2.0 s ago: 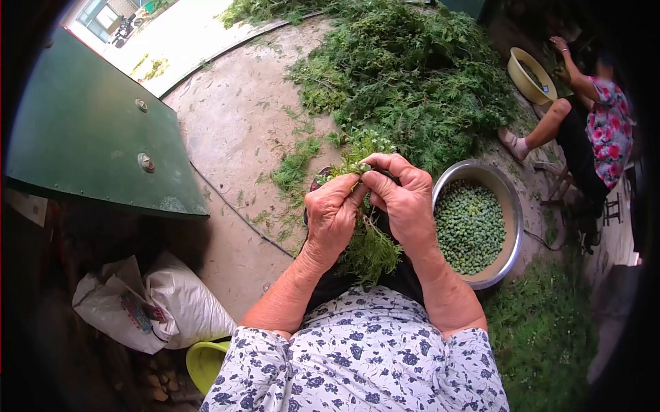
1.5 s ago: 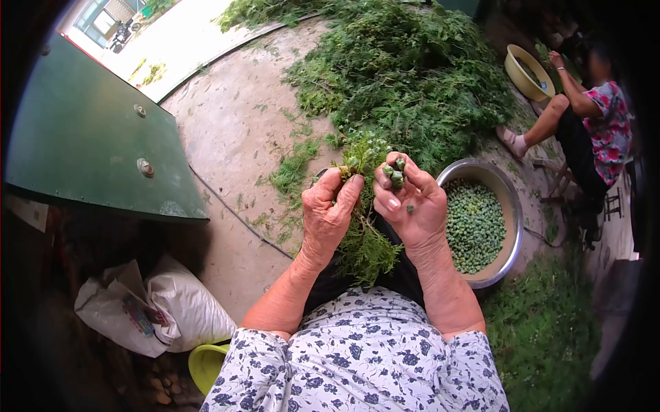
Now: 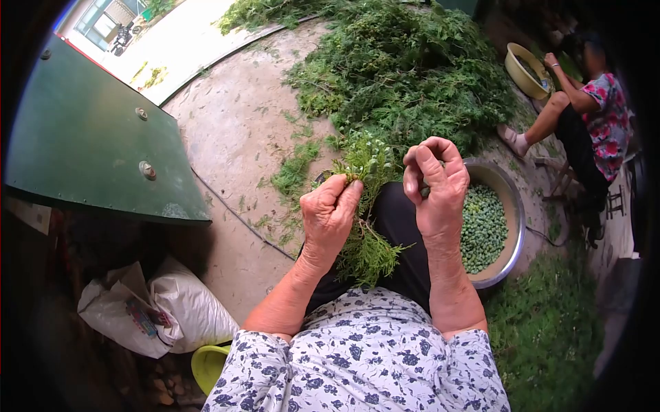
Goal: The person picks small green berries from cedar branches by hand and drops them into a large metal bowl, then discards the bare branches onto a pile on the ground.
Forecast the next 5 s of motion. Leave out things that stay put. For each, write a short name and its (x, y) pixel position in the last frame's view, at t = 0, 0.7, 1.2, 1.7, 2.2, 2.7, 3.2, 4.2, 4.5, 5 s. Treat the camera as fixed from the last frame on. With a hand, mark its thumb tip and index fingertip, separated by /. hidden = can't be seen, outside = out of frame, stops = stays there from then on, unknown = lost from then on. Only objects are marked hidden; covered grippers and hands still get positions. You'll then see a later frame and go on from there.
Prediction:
cedar branch with green berries: (364, 206) (366, 207) (364, 210) (351, 213) (345, 216) (355, 218) (350, 218) (352, 225) stops
handful of green berries: (424, 188) (402, 185) (387, 182) (469, 189) hidden hidden hidden hidden hidden hidden
left hand: (357, 185)/(352, 194) (362, 190)/(359, 200) (354, 181)/(352, 202) (313, 183)/(315, 183) (304, 200)/(282, 167) (312, 210)/(328, 203) (334, 208)/(326, 208) (346, 208)/(346, 201) (348, 213)/(346, 200) (354, 213)/(345, 210)
right hand: (420, 149)/(423, 148) (408, 150)/(409, 148) (361, 181)/(378, 167) (477, 165)/(473, 161) (516, 219)/(517, 212) (381, 207)/(379, 201) (343, 218)/(342, 221) (356, 199)/(353, 196) (360, 193)/(354, 197) (348, 209)/(345, 200)

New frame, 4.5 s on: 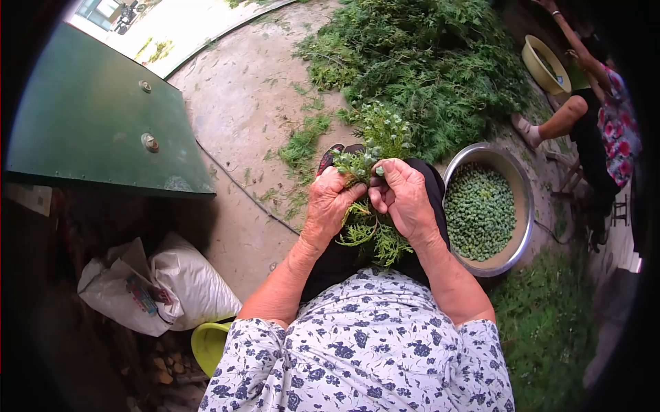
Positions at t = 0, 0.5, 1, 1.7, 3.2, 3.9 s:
handful of green berries: (379, 172) hidden hidden (445, 159) hidden hidden
left hand: (365, 188)/(364, 174) (372, 188)/(363, 185) (371, 190)/(359, 191) (366, 190)/(361, 187) (365, 176)/(368, 174) (367, 179)/(368, 178)
right hand: (380, 167)/(373, 171) (366, 183)/(364, 174) (393, 162)/(392, 155) (450, 135)/(440, 135) (384, 170)/(380, 162) (380, 169)/(377, 164)

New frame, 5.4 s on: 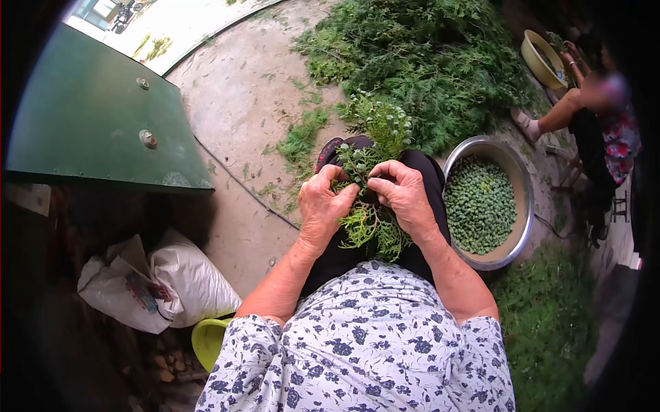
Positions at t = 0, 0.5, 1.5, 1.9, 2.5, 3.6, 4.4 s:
cedar branch with green berries: (369, 198) (369, 196) (367, 198) (368, 197) (367, 200) (375, 187) (380, 183)
left hand: (352, 187)/(341, 179) (356, 187)/(344, 180) (358, 185)/(343, 177) (357, 186)/(344, 174) (355, 186)/(349, 171) (365, 174)/(359, 166) (370, 174)/(363, 175)
right hand: (371, 183)/(372, 178) (378, 165)/(377, 163) (367, 181)/(372, 170) (381, 162)/(378, 159) (362, 170)/(352, 154) (391, 155)/(387, 146) (405, 137)/(391, 145)

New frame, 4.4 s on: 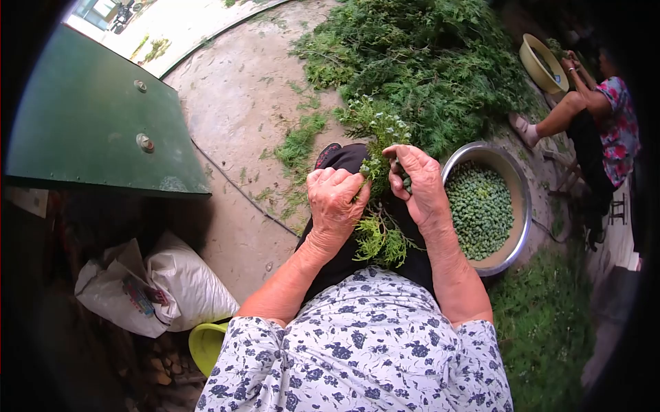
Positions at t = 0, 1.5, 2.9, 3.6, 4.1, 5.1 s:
cedar branch with green berries: (377, 194) (376, 192) (377, 204) (382, 189) (384, 193) (360, 148)
left hand: (367, 184)/(360, 185) (358, 196)/(358, 188) (370, 200)/(369, 197) (368, 198)/(369, 189) (384, 177)/(362, 150) (365, 118)/(367, 109)
right hand: (403, 148)/(389, 155) (488, 160)/(485, 156) (376, 167)/(378, 155) (472, 160)/(469, 150) (398, 189)/(394, 179) (375, 210)/(369, 179)

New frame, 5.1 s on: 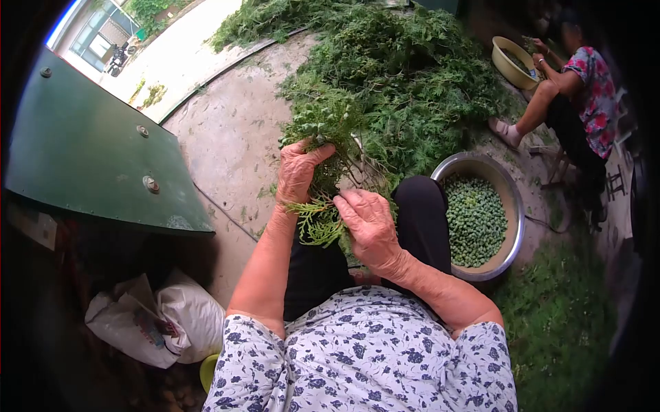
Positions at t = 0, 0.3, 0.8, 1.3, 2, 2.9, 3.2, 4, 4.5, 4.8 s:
cedar branch with green berries: (330, 173) (322, 177) (333, 162) (316, 122) (311, 112) stops
left hand: (332, 148)/(334, 140) (321, 153)/(326, 145) (331, 131)/(334, 128) (329, 86)/(330, 89) (341, 83)/(345, 83) (342, 80)/(346, 80) (339, 92)/(341, 80) (333, 79)/(333, 76) (337, 81)/(337, 77) (338, 80)/(337, 77)
right hand: (350, 224)/(340, 197) (337, 215)/(321, 195) (325, 214)/(320, 194) (353, 75)/(347, 71) (349, 75)/(349, 74) (355, 67)/(352, 70) (368, 49)/(361, 54) (364, 50)/(363, 52) (347, 69)/(345, 72) (355, 64)/(353, 61)

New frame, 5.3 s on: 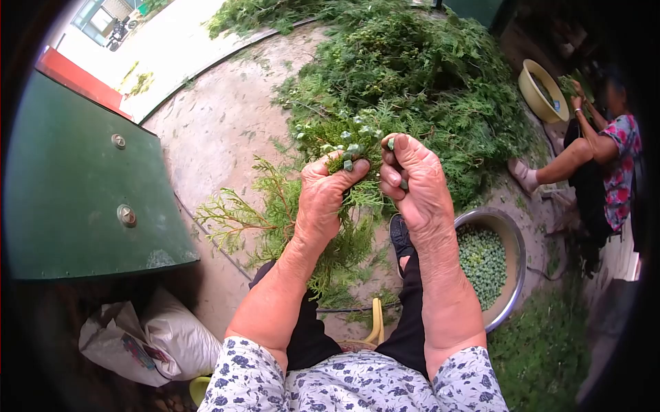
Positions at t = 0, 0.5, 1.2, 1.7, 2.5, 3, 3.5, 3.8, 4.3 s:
handful of green berries: (402, 181) hidden hidden (402, 187) (400, 172) (404, 179) (408, 187) (409, 177) (411, 160)
left hand: (366, 165)/(366, 156) (363, 169)/(365, 161) (363, 168)/(364, 163) (369, 158)/(372, 161) (364, 161)/(369, 163) (363, 169)/(364, 169) (362, 161)/(358, 171) (367, 169)/(358, 172) (363, 161)/(368, 156)
right hand: (396, 138)/(388, 148) (362, 161)/(365, 155) (364, 168)/(361, 154) (397, 142)/(393, 139) (401, 135)/(392, 140) (368, 163)/(372, 151) (399, 143)/(391, 141) (370, 156)/(370, 146) (387, 152)/(385, 146)

